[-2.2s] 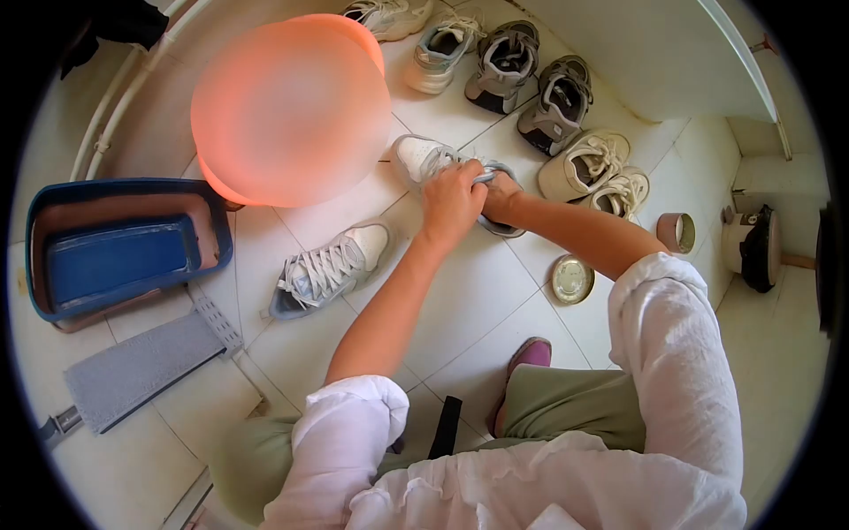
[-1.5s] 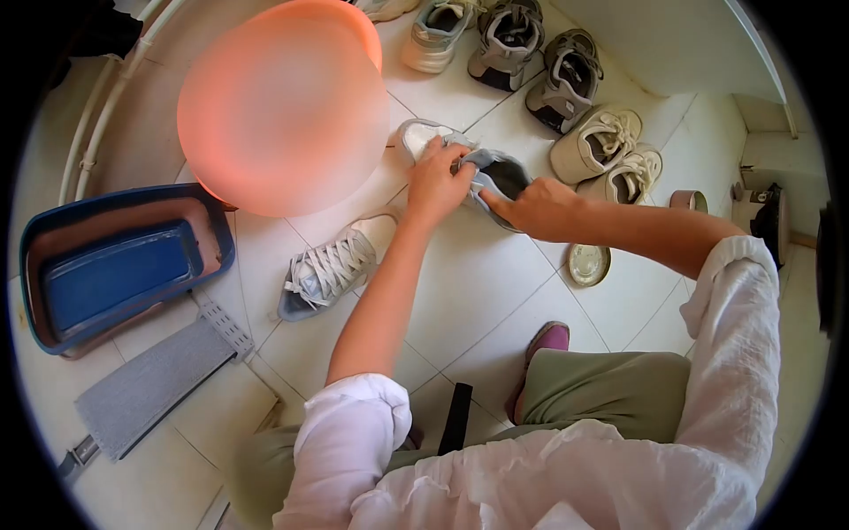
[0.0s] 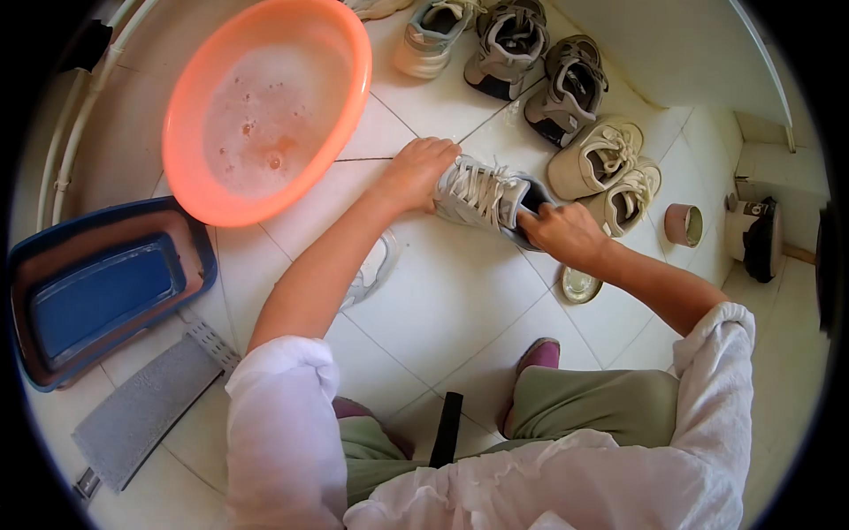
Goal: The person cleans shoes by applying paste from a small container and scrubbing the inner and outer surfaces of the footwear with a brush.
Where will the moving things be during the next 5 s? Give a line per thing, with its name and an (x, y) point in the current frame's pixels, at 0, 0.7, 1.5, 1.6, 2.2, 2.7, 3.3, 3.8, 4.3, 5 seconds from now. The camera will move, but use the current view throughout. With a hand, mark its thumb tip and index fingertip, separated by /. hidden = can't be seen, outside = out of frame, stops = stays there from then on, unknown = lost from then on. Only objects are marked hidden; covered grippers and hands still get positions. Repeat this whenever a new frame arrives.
white and grey sneaker: (480, 193) (472, 187) (472, 194) (473, 191) (472, 192) (470, 193) (473, 189) stops
left hand: (431, 204)/(459, 150) (430, 207)/(451, 149) (431, 208)/(452, 154) (432, 206)/(449, 153) (424, 204)/(443, 151) (420, 211)/(437, 155) (425, 206)/(440, 148) (421, 208)/(436, 151) (421, 200)/(430, 141) (421, 203)/(433, 141)
right hand: (537, 226)/(532, 218) (490, 199)/(488, 195) (535, 220)/(522, 211) (489, 207)/(477, 195) (495, 205)/(486, 201) (520, 217)/(517, 217) (513, 208)/(507, 202) (472, 205)/(459, 196) (475, 192)/(466, 184) (521, 206)/(511, 199)

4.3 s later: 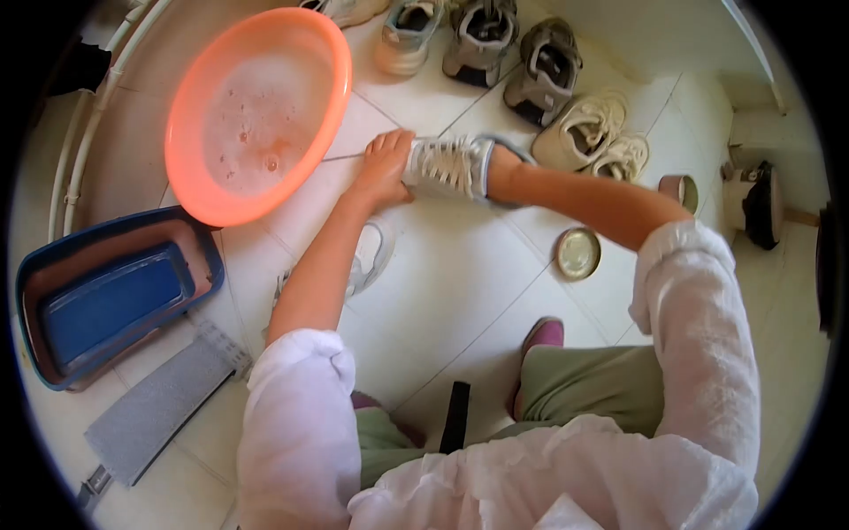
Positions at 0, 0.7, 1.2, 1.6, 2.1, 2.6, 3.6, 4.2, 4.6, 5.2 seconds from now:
white and grey sneaker: (451, 168) (454, 169) (460, 174) (472, 218) (491, 219) (482, 211) (477, 210) (485, 204) (484, 201) (426, 186)
grey shoe brush with black bristles: hidden hidden (521, 173) (502, 167) (477, 160) (476, 161) (474, 175) (493, 199) (488, 184) (477, 172)
left hand: (410, 188)/(413, 131) (410, 191)/(416, 131) (418, 204)/(414, 147) (474, 202)/(506, 176) (496, 236)/(495, 211) (506, 251)/(492, 212) (503, 253)/(492, 219) (505, 249)/(494, 218) (510, 240)/(496, 207) (452, 190)/(456, 189)
right hand: (462, 176)/(452, 169) (504, 183)/(496, 178) (561, 197)/(532, 185) (533, 211)/(517, 200) (493, 178)/(495, 172) (500, 177)/(496, 159) (493, 197)/(495, 180) (519, 209)/(505, 206) (521, 188)/(522, 180) (497, 203)/(479, 183)

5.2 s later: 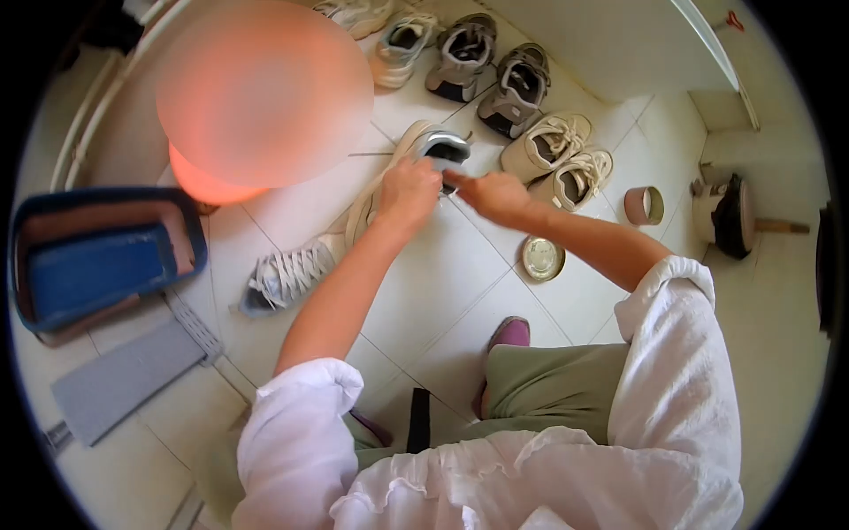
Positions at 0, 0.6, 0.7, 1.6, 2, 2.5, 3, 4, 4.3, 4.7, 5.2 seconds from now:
white and grey sneaker: (402, 179) (422, 179) (422, 180) (444, 205) (443, 214) (439, 215) (439, 213) (438, 209) (440, 209) (441, 206) (446, 158)
grey shoe brush with black bristles: (447, 170) (459, 175) (478, 148) (454, 164) (450, 172) (446, 178) (454, 157) (454, 155) (452, 182) (481, 169) (526, 158)
left hand: (425, 183)/(428, 184) (428, 187)/(433, 187) (441, 193)/(446, 193) (428, 205)/(442, 192) (425, 202)/(441, 191) (420, 202)/(432, 193) (418, 203)/(429, 197) (417, 205)/(424, 199) (416, 205)/(423, 197) (416, 199)/(423, 190) (440, 143)/(447, 146)
right hand: (463, 196)/(449, 180) (483, 198)/(468, 184) (490, 169)/(468, 157) (478, 183)/(476, 179) (481, 175)/(454, 183) (469, 179)/(469, 159) (476, 165)/(490, 145) (468, 177)/(495, 173) (472, 197)/(497, 194) (492, 188)/(516, 197) (533, 178)/(528, 191)

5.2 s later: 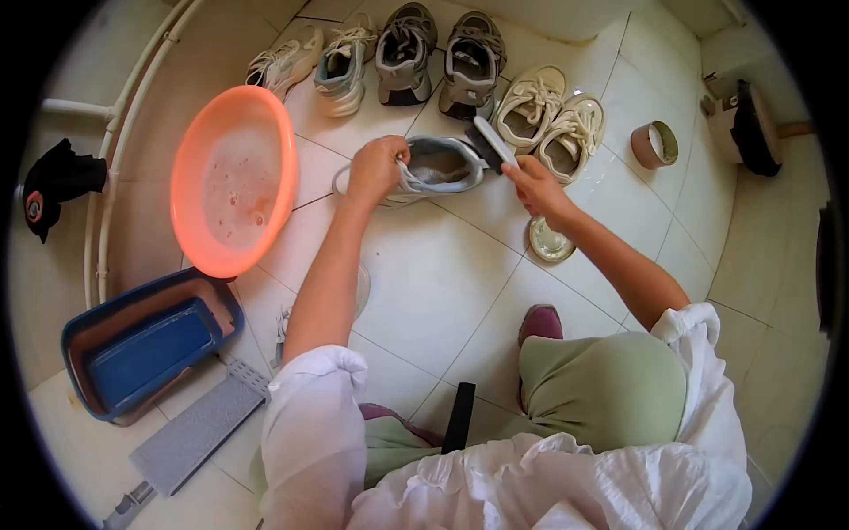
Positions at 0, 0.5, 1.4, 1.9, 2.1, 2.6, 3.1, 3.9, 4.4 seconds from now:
white and grey sneaker: (409, 174) (402, 180) (374, 211) (370, 211) (367, 214) (368, 214) (376, 231) (365, 234) (371, 241)
grey shoe brush with black bristles: (492, 144) (479, 196) (434, 173) (453, 212) (424, 175) (448, 212) (446, 225) (430, 238) (362, 218)
left hand: (397, 162)/(405, 161) (458, 186)/(440, 173) (405, 171)/(397, 174) (398, 168)/(393, 168) (395, 169)/(399, 167) (415, 172)/(406, 179) (412, 233)/(419, 233) (404, 253)/(405, 252) (408, 259)/(412, 258)
right hand: (504, 164)/(508, 177) (496, 220)/(495, 192) (459, 208)/(448, 180) (472, 241)/(463, 212) (449, 198)/(436, 171) (473, 231)/(463, 204) (474, 245)/(464, 222) (458, 249)/(442, 228) (397, 235)/(374, 213)

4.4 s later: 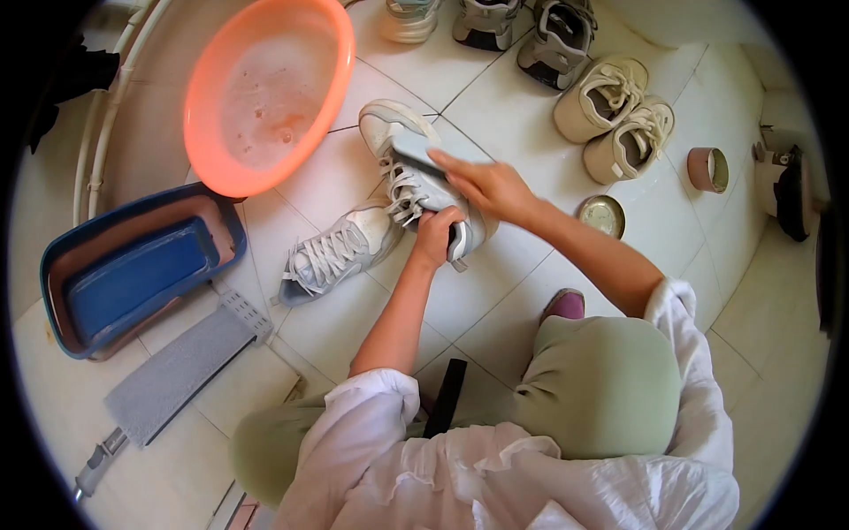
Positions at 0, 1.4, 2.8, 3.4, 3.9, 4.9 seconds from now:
white and grey sneaker: (419, 183) (438, 178) (462, 201) (459, 178) (460, 184) (466, 221)
grey shoe brush with black bristles: (421, 155) (436, 94) (464, 125) (496, 192) (485, 121) (437, 170)
left hand: (457, 211)/(461, 212) (472, 216)/(468, 208) (460, 194)/(461, 183) (440, 169)/(453, 158) (452, 177)/(461, 169) (488, 197)/(484, 187)
right hand: (457, 183)/(436, 153) (461, 118)/(453, 96) (499, 139)/(480, 121) (508, 219)/(503, 198) (508, 136)/(498, 117) (469, 175)/(448, 160)

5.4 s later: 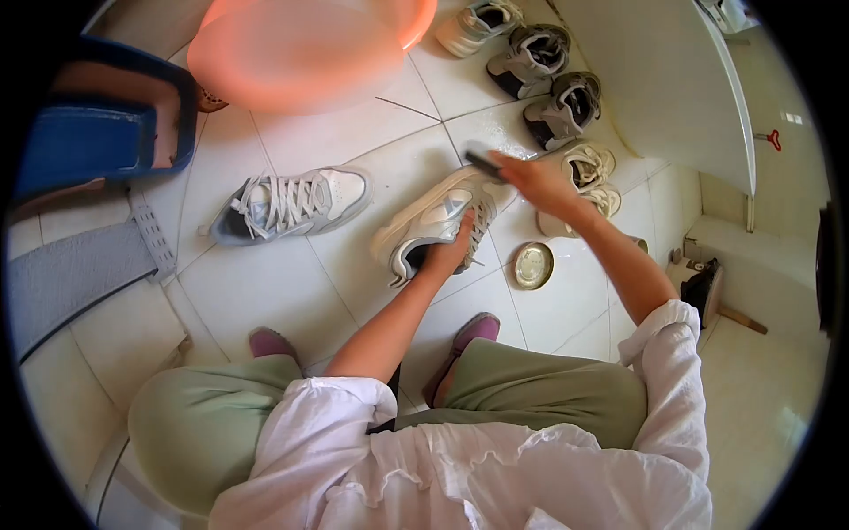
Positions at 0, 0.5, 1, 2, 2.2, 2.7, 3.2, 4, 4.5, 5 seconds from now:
white and grey sneaker: (438, 223) (439, 210) (433, 213) (448, 205) (454, 212) (459, 207) (454, 215) (462, 209) (445, 190) (432, 201)
grey shoe brush with black bristles: (484, 163) (497, 158) (492, 163) (481, 171) (424, 164) (368, 159) (385, 170) (470, 178) (480, 146) (465, 140)
left hand: (470, 216)/(458, 199) (467, 202)/(469, 205) (412, 191)/(421, 188) (449, 200)/(452, 199) (456, 209)/(459, 208) (456, 201)/(453, 194) (474, 208)/(464, 183) (479, 202)/(472, 189) (456, 221)/(455, 215) (466, 213)/(461, 198)
right hand: (503, 175)/(492, 155) (510, 182)/(506, 155) (507, 185)/(499, 167) (510, 185)/(489, 164) (456, 172)/(434, 155) (403, 165)/(378, 149) (417, 189)/(395, 168) (493, 193)/(480, 174) (504, 160)/(492, 142) (488, 145)/(478, 136)

